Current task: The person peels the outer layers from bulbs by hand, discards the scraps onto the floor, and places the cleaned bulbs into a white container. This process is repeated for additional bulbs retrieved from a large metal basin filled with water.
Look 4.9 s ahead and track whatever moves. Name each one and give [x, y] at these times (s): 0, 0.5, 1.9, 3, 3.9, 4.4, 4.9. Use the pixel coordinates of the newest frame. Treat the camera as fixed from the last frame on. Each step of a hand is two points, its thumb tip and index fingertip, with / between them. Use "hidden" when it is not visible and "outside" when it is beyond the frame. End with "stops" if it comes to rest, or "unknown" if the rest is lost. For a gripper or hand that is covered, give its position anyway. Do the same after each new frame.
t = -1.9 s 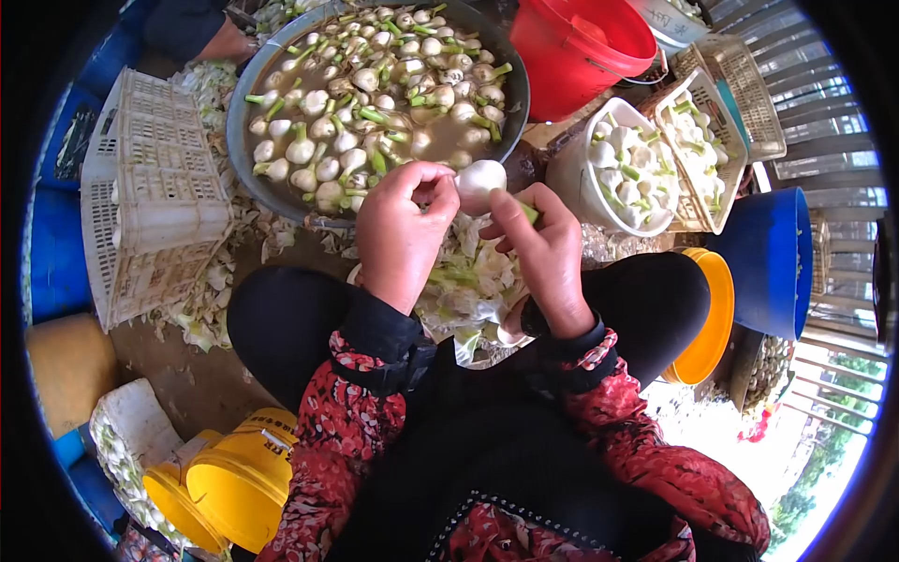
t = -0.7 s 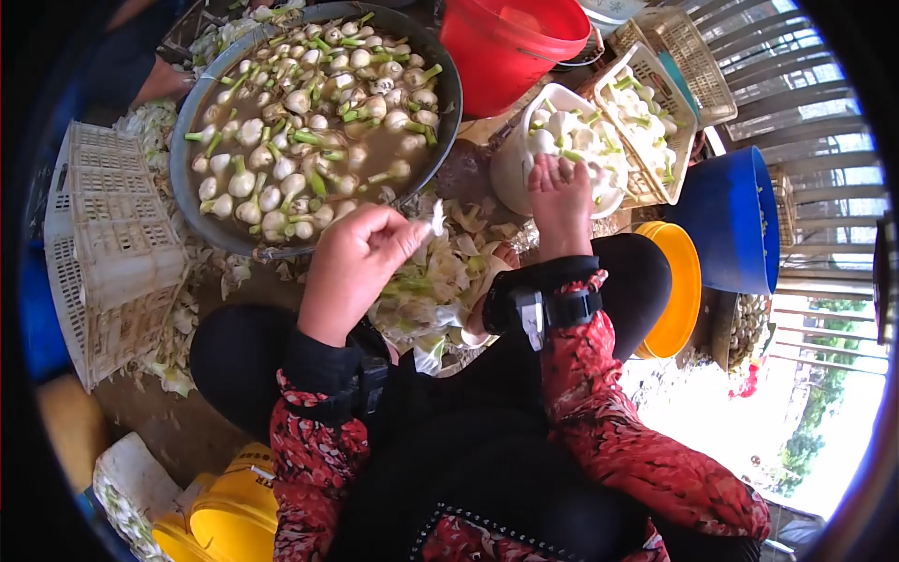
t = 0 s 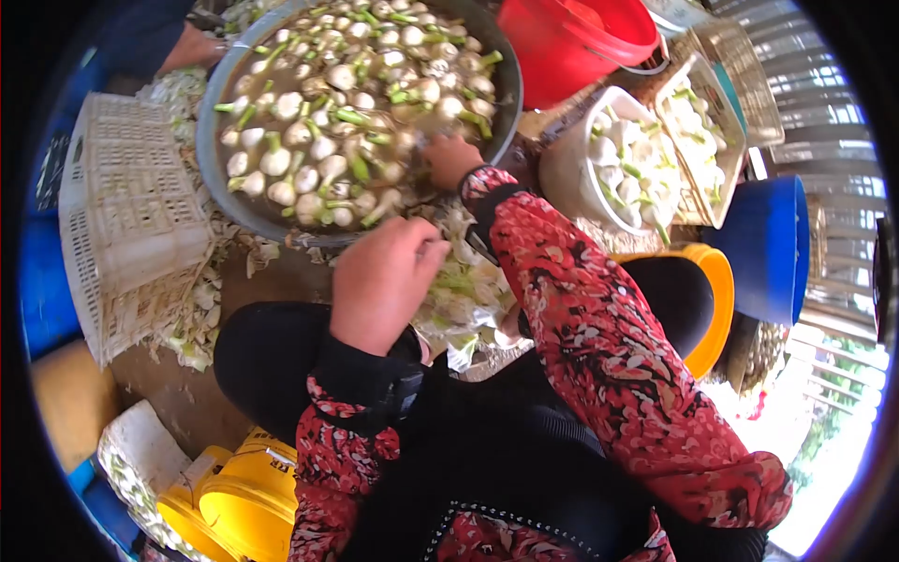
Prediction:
white garlic bulb with green stem: [441, 157] [415, 209] [486, 240] [445, 233] [488, 223] [497, 262] [637, 104]
left hand: [436, 249]/[430, 242] [403, 208]/[393, 183] [449, 226]/[453, 204] [408, 194]/[416, 183] [459, 232]/[449, 182] [455, 234]/[452, 229] [463, 259]/[455, 243]
right hand: [433, 174]/[428, 158] [418, 220]/[435, 178] [517, 200]/[487, 189] [458, 275]/[464, 210] [513, 225]/[498, 171] [508, 269]/[496, 216] [624, 99]/[632, 91]

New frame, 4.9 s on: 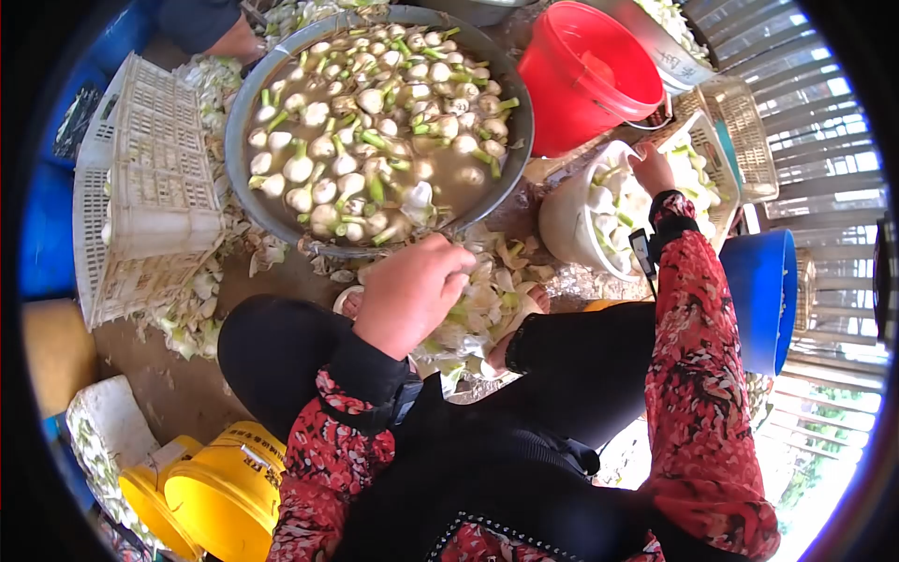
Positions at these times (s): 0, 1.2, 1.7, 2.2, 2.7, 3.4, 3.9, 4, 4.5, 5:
white garlic bulb with green stem: [471, 176] [431, 188] [420, 226] [469, 246] [472, 243] [493, 239] [475, 254] [482, 245] [512, 223] [537, 223]
left hand: [468, 279]/[462, 264] [452, 272]/[444, 257] [415, 217]/[411, 202] [443, 225]/[443, 223] [442, 222]/[439, 202] [439, 214]/[429, 186] [439, 229]/[439, 214] [438, 223]/[435, 211] [421, 210]/[423, 202] [468, 260]/[460, 227]
right hand: [626, 153]/[634, 146] [433, 200]/[436, 182] [442, 235]/[446, 196] [476, 250]/[488, 201] [479, 241]/[485, 206] [488, 253]/[504, 190] [476, 271]/[482, 204] [481, 260]/[486, 196] [524, 225]/[510, 185] [553, 219]/[532, 186]

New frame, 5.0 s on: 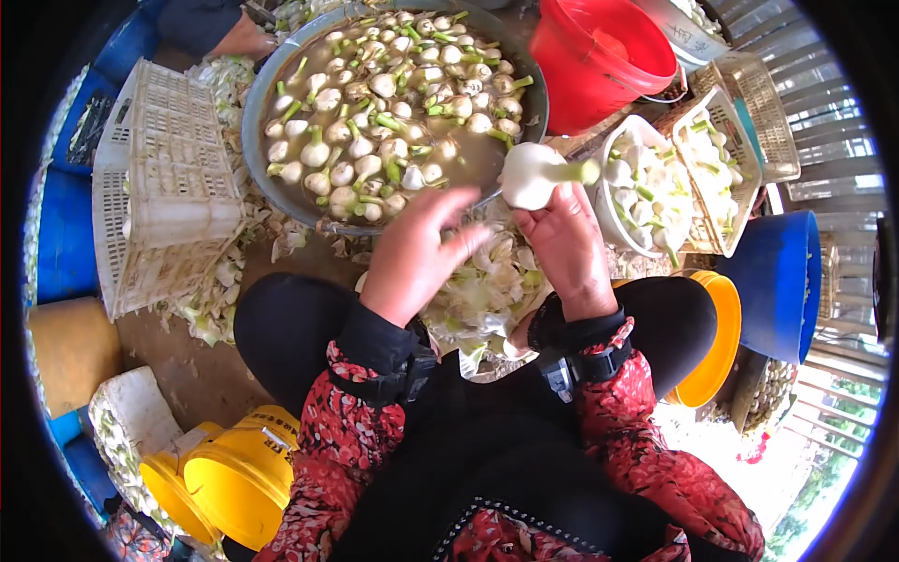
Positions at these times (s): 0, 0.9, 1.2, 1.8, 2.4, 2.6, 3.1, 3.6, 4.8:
white garlic bulb with green stem: [534, 176] [497, 212] [509, 185] [482, 197] [475, 190] [480, 198] [485, 221] [461, 193] [536, 180]
left hand: [480, 230]/[471, 198] [460, 202]/[462, 188] [491, 224]/[497, 207] [484, 233]/[474, 167] [462, 218]/[461, 159] [496, 234]/[477, 158] [467, 216]/[502, 175] [452, 186]/[459, 146] [464, 206]/[450, 202]
right hand: [564, 186]/[542, 155] [527, 208]/[504, 175] [543, 185]/[522, 165] [544, 179]/[511, 174] [514, 192]/[506, 178] [522, 196]/[512, 182] [538, 189]/[524, 177] [492, 240]/[490, 193] [581, 155]/[568, 178]

